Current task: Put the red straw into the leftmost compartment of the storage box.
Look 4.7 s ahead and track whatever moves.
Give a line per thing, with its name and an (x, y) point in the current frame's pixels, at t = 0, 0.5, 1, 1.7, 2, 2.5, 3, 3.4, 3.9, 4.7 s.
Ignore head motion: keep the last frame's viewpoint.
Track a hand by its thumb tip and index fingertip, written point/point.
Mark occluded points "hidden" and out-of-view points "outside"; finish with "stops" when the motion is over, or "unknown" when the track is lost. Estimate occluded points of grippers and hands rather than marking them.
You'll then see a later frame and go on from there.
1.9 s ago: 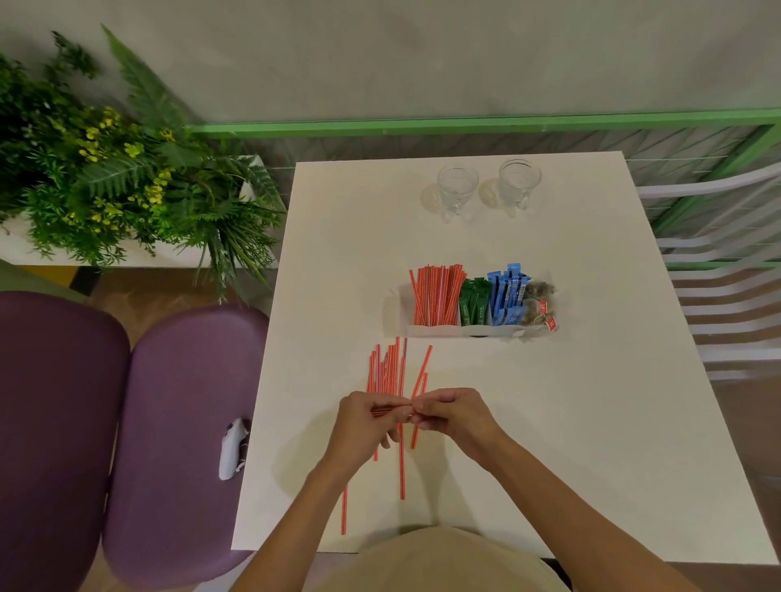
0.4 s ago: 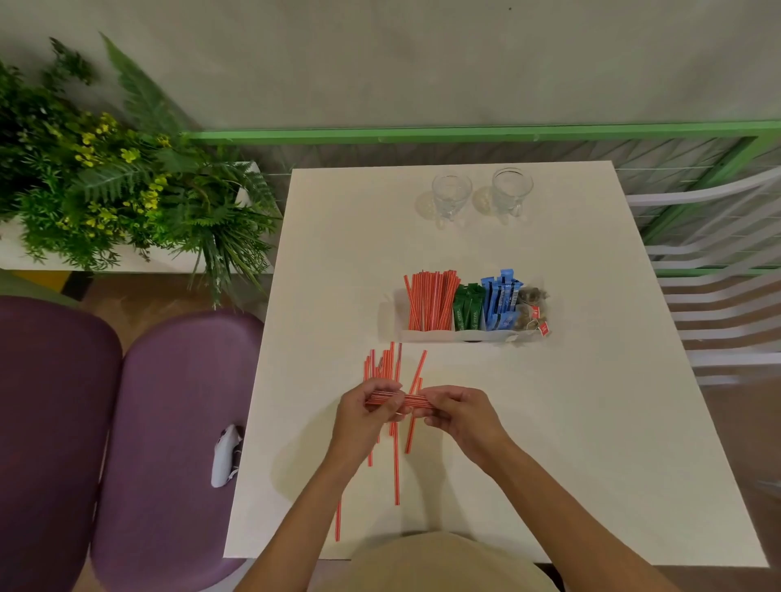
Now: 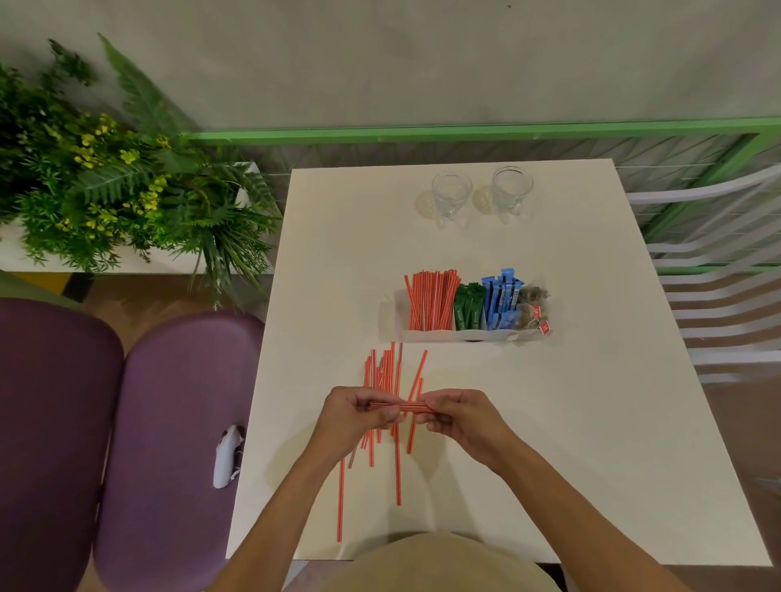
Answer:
bunch of red straws: (403, 406) (408, 357) (398, 300) stops
bunch of red straws: (376, 381) (376, 381) (376, 381) (376, 381) (376, 381) (377, 398) (382, 409) (379, 409) (399, 448) (410, 429)
left hand: (396, 411)/(401, 398) (399, 360)/(401, 349) (384, 283)/(391, 284) (390, 275)/(390, 262) (366, 321)/(370, 318) (394, 397)/(369, 386) (383, 395)/(378, 395) (377, 410)/(377, 407) (395, 454)/(403, 439) (411, 421)/(408, 440)
right hand: (427, 399)/(416, 402) (445, 369)/(434, 367) (462, 393)/(454, 399) (464, 394)/(457, 398) (464, 394)/(456, 399) (457, 405)/(449, 412) (455, 412)/(447, 418) (434, 416)/(428, 423) (406, 397)/(406, 408) (419, 414)/(411, 420)

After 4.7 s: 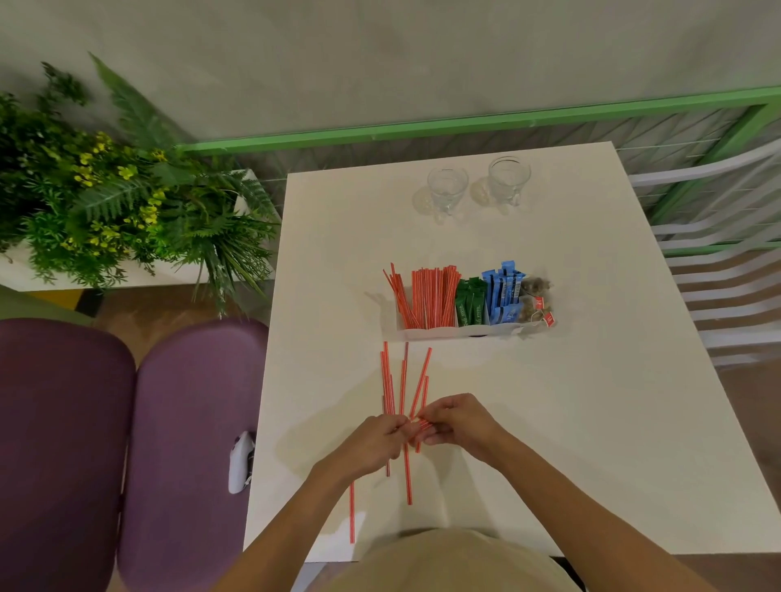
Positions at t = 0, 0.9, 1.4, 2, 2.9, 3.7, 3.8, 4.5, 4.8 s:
bunch of red straws: (414, 431) (412, 447) (409, 435) (415, 429) (413, 414) (408, 381) (408, 366) (404, 313) (405, 306)
left hand: (417, 421)/(415, 440) (422, 451)/(425, 383) (415, 453)/(415, 425) (409, 432)/(418, 424) (401, 408)/(408, 406) (396, 385)/(402, 376) (387, 365)/(396, 359) (392, 301)/(397, 307) (413, 292)/(406, 282)
right hand: (424, 414)/(417, 420) (415, 436)/(409, 442) (430, 429)/(425, 430) (431, 425)/(425, 423) (434, 409)/(431, 407) (441, 387)/(434, 386) (447, 379)/(440, 379) (476, 398)/(466, 401) (476, 399)/(466, 401)

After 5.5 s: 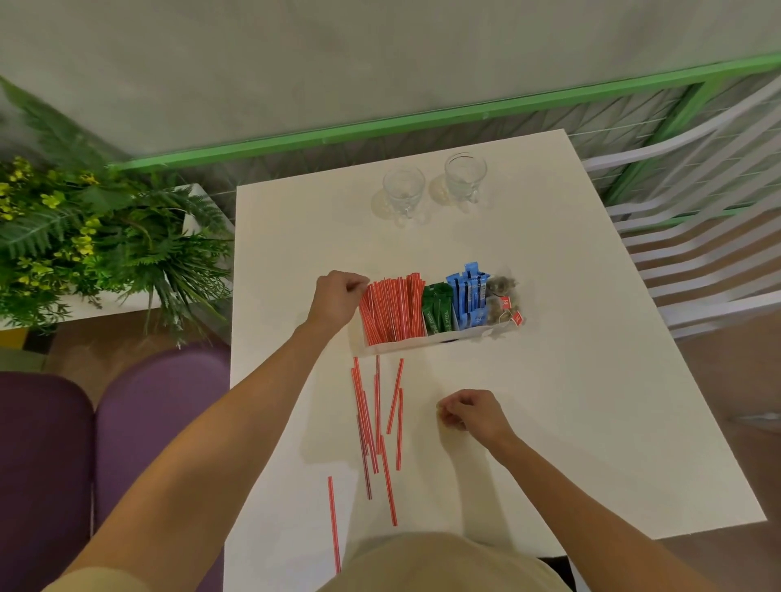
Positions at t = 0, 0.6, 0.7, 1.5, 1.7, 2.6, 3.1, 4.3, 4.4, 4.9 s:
bunch of red straws: (371, 420) (371, 420) (371, 420) (371, 420) (365, 437) (403, 403) (403, 425) (406, 458) (402, 459) (387, 471)
left hand: (362, 284)/(368, 284) (330, 354)/(340, 346) (327, 389)/(335, 385) (336, 465)/(335, 458) (357, 441)/(350, 438) (383, 422)/(388, 408) (402, 418)/(409, 416) (419, 481)/(405, 464) (403, 473)/(398, 449) (408, 457)/(416, 397)
right hand: (453, 407)/(441, 410) (453, 408)/(443, 412) (453, 411)/(442, 415) (422, 484)/(417, 491) (426, 481)/(416, 481) (472, 425)/(445, 414) (472, 410)/(459, 404) (408, 443)/(409, 455) (403, 443)/(405, 458) (410, 460)/(400, 456)

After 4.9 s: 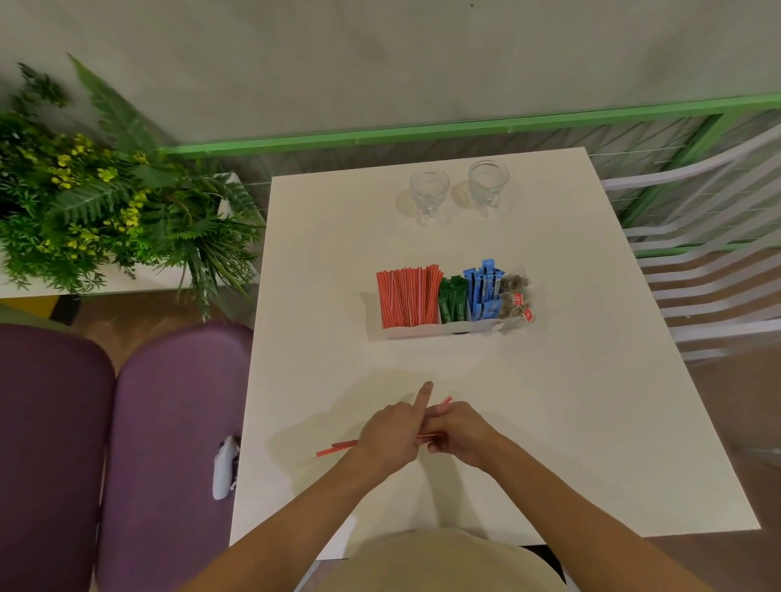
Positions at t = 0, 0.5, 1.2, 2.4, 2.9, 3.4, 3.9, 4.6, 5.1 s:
bunch of red straws: (397, 441) (397, 440) (411, 430) (397, 357) (389, 305) (392, 304) (387, 299) stops
single red straw: hidden hidden hidden (383, 444) (383, 444) (383, 444) (383, 444) (387, 444) (419, 448)
single red straw: (439, 405) (439, 405) (439, 405) (439, 405) (439, 405) (433, 403) (433, 420) (440, 448) (432, 450)
left hand: (416, 433)/(428, 378) (419, 434)/(434, 395) (416, 412)/(414, 430) (379, 354)/(386, 349) (380, 298)/(384, 303) (402, 292)/(406, 276) (374, 330)/(382, 322) (380, 439)/(386, 440) (417, 450)/(416, 451)
right hand: (418, 434)/(408, 430) (424, 438)/(413, 432) (420, 432)/(412, 428) (439, 378)/(433, 378) (444, 401)/(441, 399) (443, 415)/(431, 408) (442, 421)/(437, 427) (450, 449)/(447, 454) (430, 441)/(426, 444)

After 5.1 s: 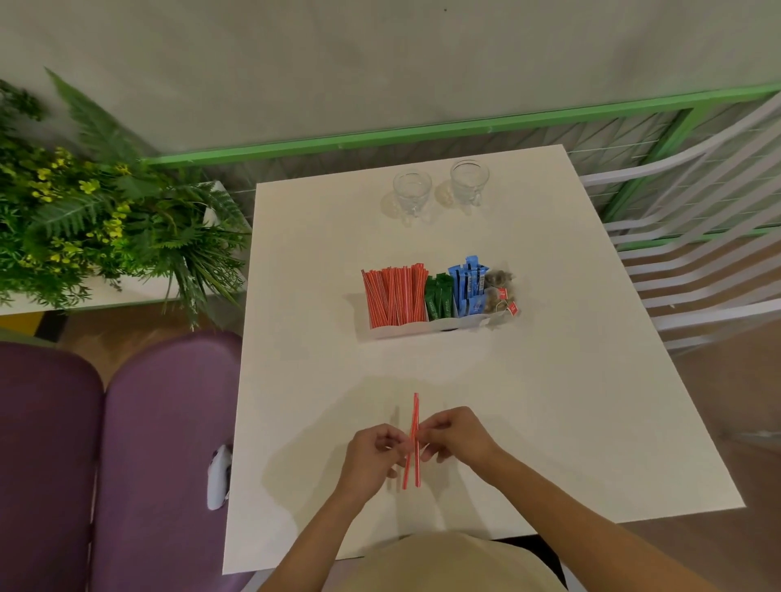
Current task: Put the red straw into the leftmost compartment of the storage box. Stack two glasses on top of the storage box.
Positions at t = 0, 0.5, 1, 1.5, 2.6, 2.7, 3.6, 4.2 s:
single red straw: (410, 444) (411, 425) (404, 324) (388, 296) hidden hidden hidden hidden
single red straw: (416, 439) (410, 423) (397, 321) (380, 286) hidden hidden hidden hidden
left hand: (409, 446)/(407, 447) (409, 432)/(406, 428) (401, 413)/(400, 407) (366, 380)/(372, 363) (381, 292)/(381, 254) (386, 280)/(388, 250) (435, 186)/(432, 180) (434, 198)/(414, 166)
right hand: (421, 436)/(417, 440) (410, 420)/(412, 419) (406, 308)/(410, 308) (387, 288)/(395, 290) (406, 274)/(404, 255) (413, 264)/(410, 256) (488, 183)/(493, 167) (462, 194)/(466, 155)

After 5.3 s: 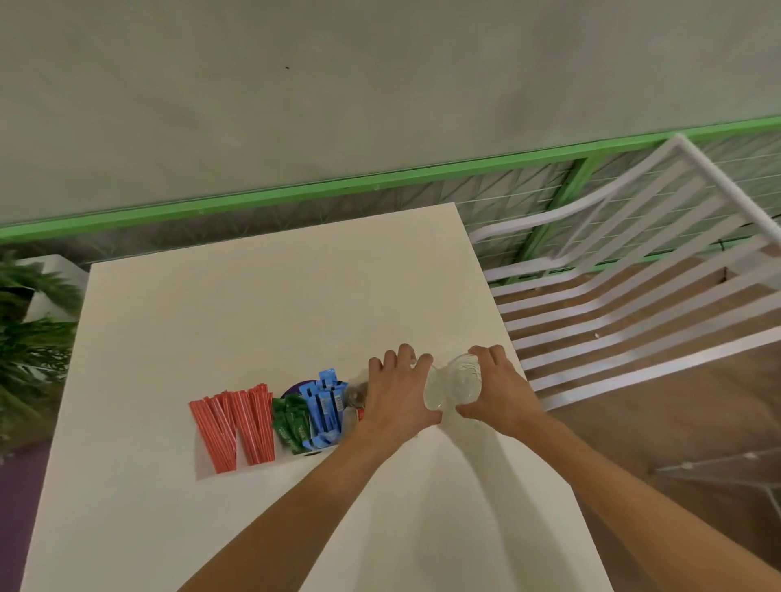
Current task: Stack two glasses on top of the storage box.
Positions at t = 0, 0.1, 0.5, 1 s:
left hand: (440, 411)/(426, 360) (440, 415)/(424, 366) (447, 413)/(417, 365) (460, 412)/(417, 351)

